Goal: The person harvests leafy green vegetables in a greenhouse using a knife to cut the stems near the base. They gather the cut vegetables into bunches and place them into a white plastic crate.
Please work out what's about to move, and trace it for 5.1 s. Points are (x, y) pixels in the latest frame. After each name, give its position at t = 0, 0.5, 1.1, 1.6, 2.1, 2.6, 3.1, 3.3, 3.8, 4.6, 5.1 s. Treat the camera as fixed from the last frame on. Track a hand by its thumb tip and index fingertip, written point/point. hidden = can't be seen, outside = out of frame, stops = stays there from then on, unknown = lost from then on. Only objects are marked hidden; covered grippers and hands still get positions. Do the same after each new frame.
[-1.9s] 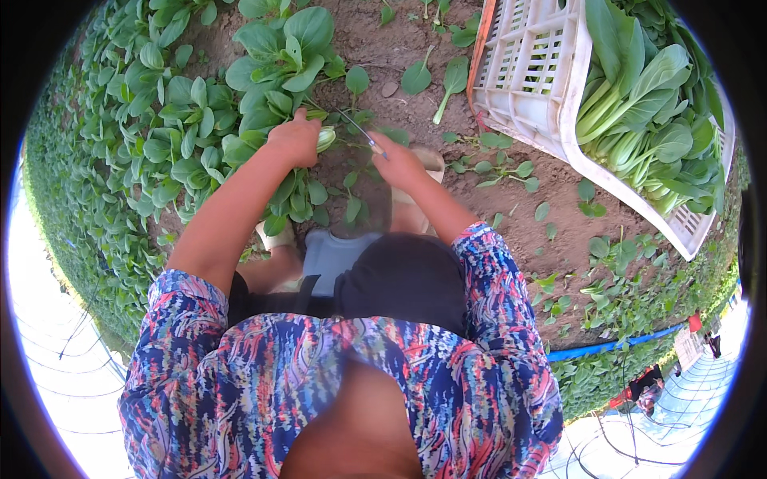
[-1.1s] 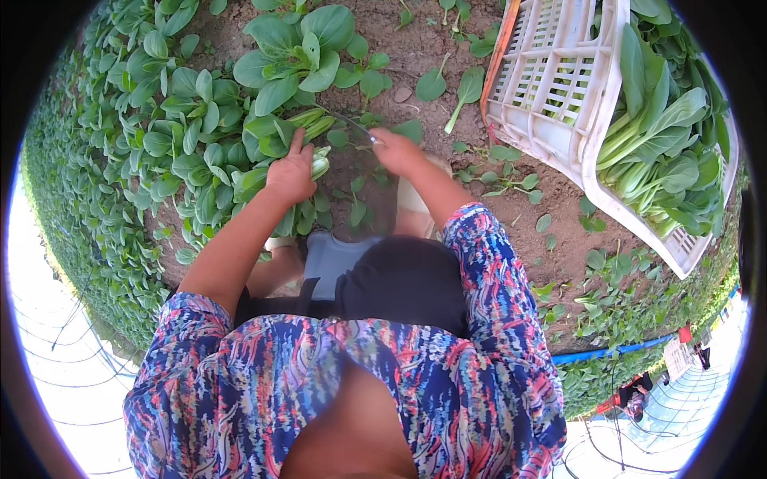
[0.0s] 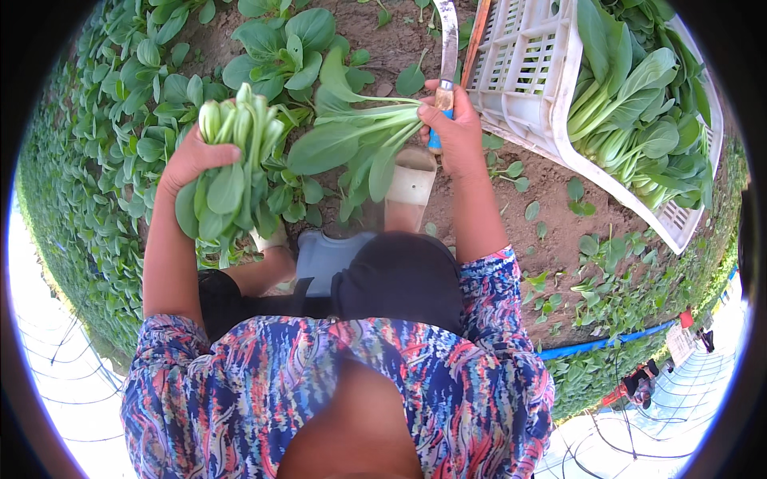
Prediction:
curved knife with blue handle: (446, 78) (363, 90) (334, 123) (335, 125) (334, 128) (457, 28) hidden hidden (287, 303) (120, 124) (131, 192)
large bunch of bok choy: (232, 162) (319, 190) (274, 188) (276, 192) (270, 192) (268, 226) (304, 311) (349, 309) (288, 368) (191, 231) (155, 277)
white plastic crate: (590, 105) (590, 105) (590, 105) (590, 105) (590, 105) (590, 105) (590, 105) (590, 105) (590, 105) (610, 70) (604, 81)
left hand: (242, 157)/(255, 109) (338, 170)/(340, 128) (280, 182)/(286, 142) (288, 185)/(287, 145) (279, 185)/(283, 144) (262, 250)/(321, 145) (210, 233)/(253, 71) (273, 208)/(319, 83) (241, 430)/(297, 323) (133, 208)/(154, 147) (91, 250)/(107, 166)
right hand: (413, 109)/(421, 88) (349, 136)/(358, 113) (347, 140)/(343, 123) (349, 140)/(345, 125) (346, 140)/(342, 129) (398, 118)/(422, 66) (461, 461)/(614, 402) (503, 477)/(631, 398) (354, 351)/(312, 268) (556, 95)/(577, 88) (557, 105)/(571, 101)

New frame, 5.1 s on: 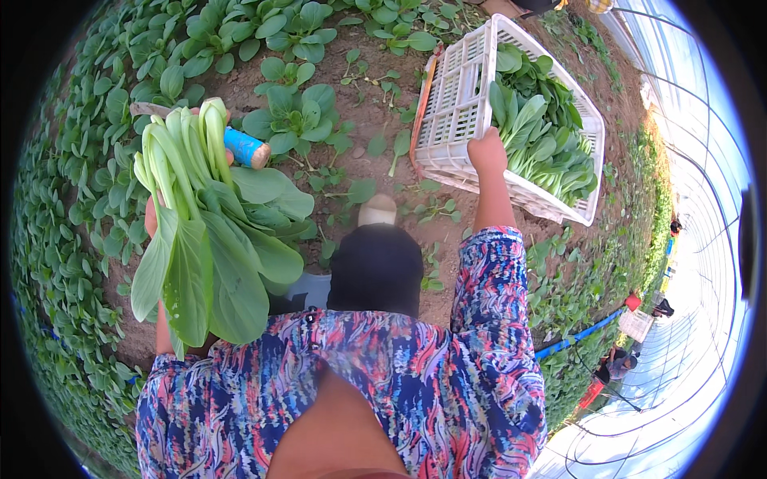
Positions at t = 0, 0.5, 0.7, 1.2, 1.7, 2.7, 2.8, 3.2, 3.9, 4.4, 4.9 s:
curved knife with blue handle: (230, 139) (155, 195) (183, 178) (204, 123) (365, 10) (336, 62) (332, 68) (317, 75) (507, 17) hidden hidden
large bunch of bok choy: (213, 228) (223, 282) (253, 289) (262, 231) (417, 143) (539, 152) (538, 153) (547, 144) hidden hidden hidden
white plastic crate: (503, 122) (504, 127) (496, 119) (474, 111) (502, 147) stops
left hand: (162, 171)/(199, 115) (170, 267)/(175, 215) (206, 265)/(201, 234) (221, 210)/(228, 176) (419, 121)/(394, 47) (379, 135)/(350, 67) (369, 141)/(342, 72) (347, 141)/(360, 85) (482, 101)/(499, 63) (470, 370)/(488, 355) (456, 416)/(467, 391)
right hand: (474, 140)/(482, 136) (502, 147)/(510, 141) (473, 139)/(476, 132) (410, 128)/(425, 116) (444, 192)/(462, 102) (522, 117)/(543, 116) (521, 117)/(540, 118) (541, 104)/(563, 108) (514, 83)/(517, 36) unknown

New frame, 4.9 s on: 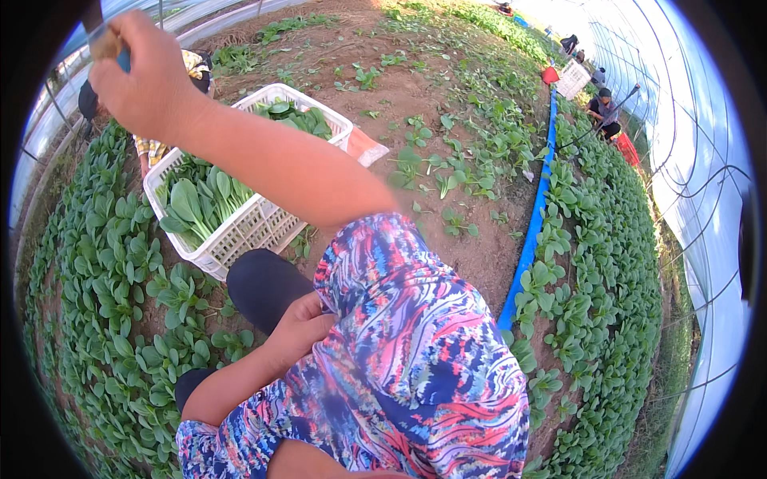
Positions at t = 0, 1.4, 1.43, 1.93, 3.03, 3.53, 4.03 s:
curved knife with blue handle: (102, 38) (173, 291) (177, 297) (257, 315) (236, 298) (237, 299) (246, 302)
small bunch of bok choy: hidden hidden hidden (185, 298) (195, 302) (198, 304) (198, 308)
left hand: (350, 319)/(359, 297) (158, 372)/(158, 367) (154, 378)/(154, 373) (205, 388)/(205, 385) (217, 329)/(215, 322) (221, 330)/(217, 323) (225, 331)/(219, 322)
right hand: (115, 70)/(115, 54) (192, 301)/(189, 294) (196, 308)/(193, 301) (273, 325)/(266, 314) (246, 305)/(245, 297) (243, 308)/(244, 301) (251, 310)/(250, 302)

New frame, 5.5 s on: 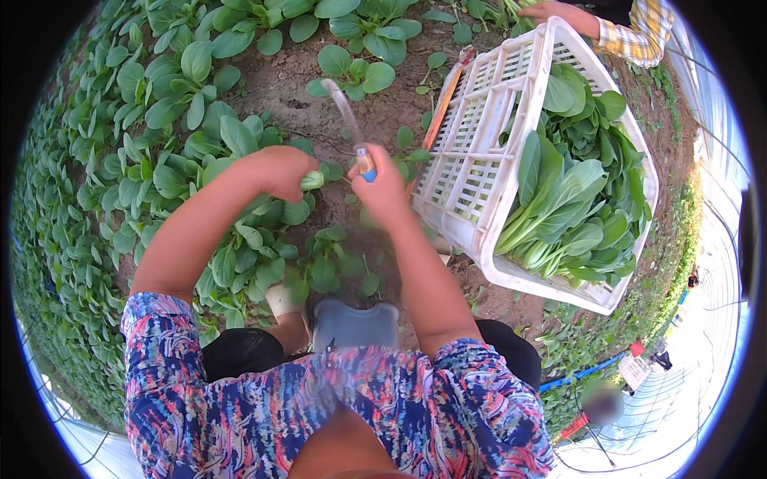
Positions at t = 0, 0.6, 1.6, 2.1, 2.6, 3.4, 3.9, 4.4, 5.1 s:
curved knife with blue handle: (354, 129) (368, 113) (346, 149) (365, 169) (308, 193) (296, 185) (306, 192) (316, 140) (81, 244)
small bunch of bok choy: (261, 168) (286, 113) (265, 316) (286, 275) (236, 209) (234, 217) (241, 227) (200, 319) (179, 293)
left hand: (297, 197)/(311, 173) (318, 116)/(325, 102) (307, 285)/(313, 242) (321, 245)/(327, 216) (253, 202)/(257, 175) (250, 211)/(252, 184) (257, 216)/(259, 193) (219, 291)/(239, 233) (182, 331)/(150, 295)
right hand: (358, 175)/(364, 147) (367, 134)/(373, 122) (346, 195)/(358, 160) (361, 204)/(367, 178) (320, 212)/(319, 196) (302, 198)/(303, 186) (311, 207)/(308, 191) (309, 190)/(312, 155) (174, 310)/(127, 250)

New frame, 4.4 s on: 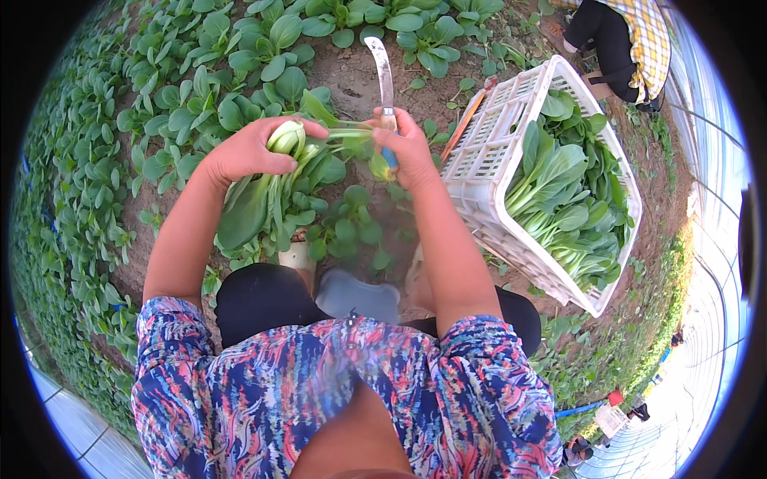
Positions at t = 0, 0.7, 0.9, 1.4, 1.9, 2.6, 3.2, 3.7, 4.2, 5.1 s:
curved knife with blue handle: (387, 101) (290, 26) (224, 61) (243, 97) (299, 73) (232, 91) (259, 171) (234, 188) (388, 138) (376, 234)
small bunch of bok choy: (270, 180) (250, 166) (234, 176) (242, 198) (211, 217) (201, 227) (215, 244) (219, 260) (200, 247) (315, 228)
left hand: (292, 168)/(321, 136) (273, 157)/(266, 115) (255, 173)/(245, 134) (253, 200)/(252, 160) (208, 172)/(202, 133) (219, 195)/(219, 147) (222, 210)/(219, 160) (226, 227)/(221, 178) (205, 214)/(207, 168) (320, 233)/(338, 223)
right hand: (374, 133)/(377, 113) (294, 123)/(288, 66) (269, 157)/(260, 97) (287, 165)/(272, 117) (310, 153)/(311, 102) (263, 188)/(249, 126) (305, 214)/(308, 179) (282, 223)/(274, 198) (383, 180)/(395, 158) (389, 252)/(387, 240)

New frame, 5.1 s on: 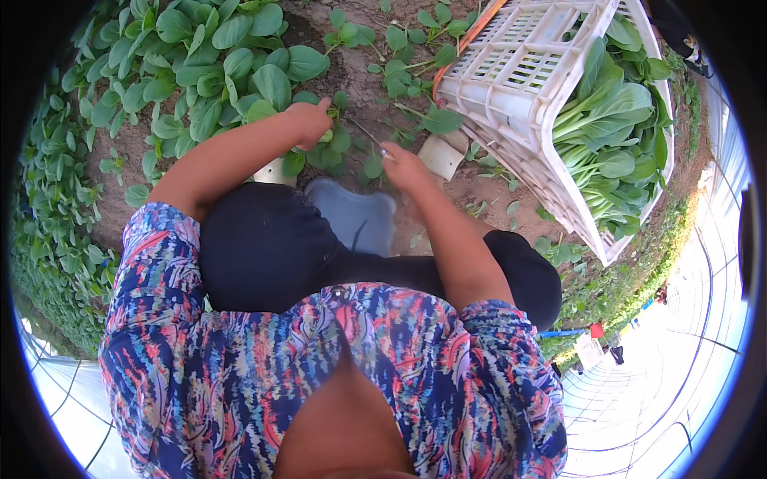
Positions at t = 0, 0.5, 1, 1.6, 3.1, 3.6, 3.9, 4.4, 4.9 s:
curved knife with blue handle: (369, 137) (356, 124) (362, 130) (364, 139) (334, 145) (343, 96) (422, 34) (529, 27) (583, 82)
small bunch of bok choy: (294, 134) (280, 143) (276, 146) (277, 144) (262, 171) (273, 160) (297, 123) (341, 123) (373, 161)
left hand: (300, 140)/(321, 126) (286, 145)/(302, 128) (283, 146)/(299, 130) (287, 145)/(308, 122) (274, 181)/(284, 164) (284, 163)/(308, 139) (301, 120)/(340, 97) (386, 117)/(439, 64) (427, 147)/(473, 80)
right hand: (386, 159)/(383, 143) (372, 149)/(373, 135) (373, 150)/(373, 135) (368, 148)/(370, 136) (354, 159)/(347, 146) (350, 124)/(353, 122) (393, 78)/(410, 68) (442, 66)/(476, 58) (492, 106)/(514, 97)

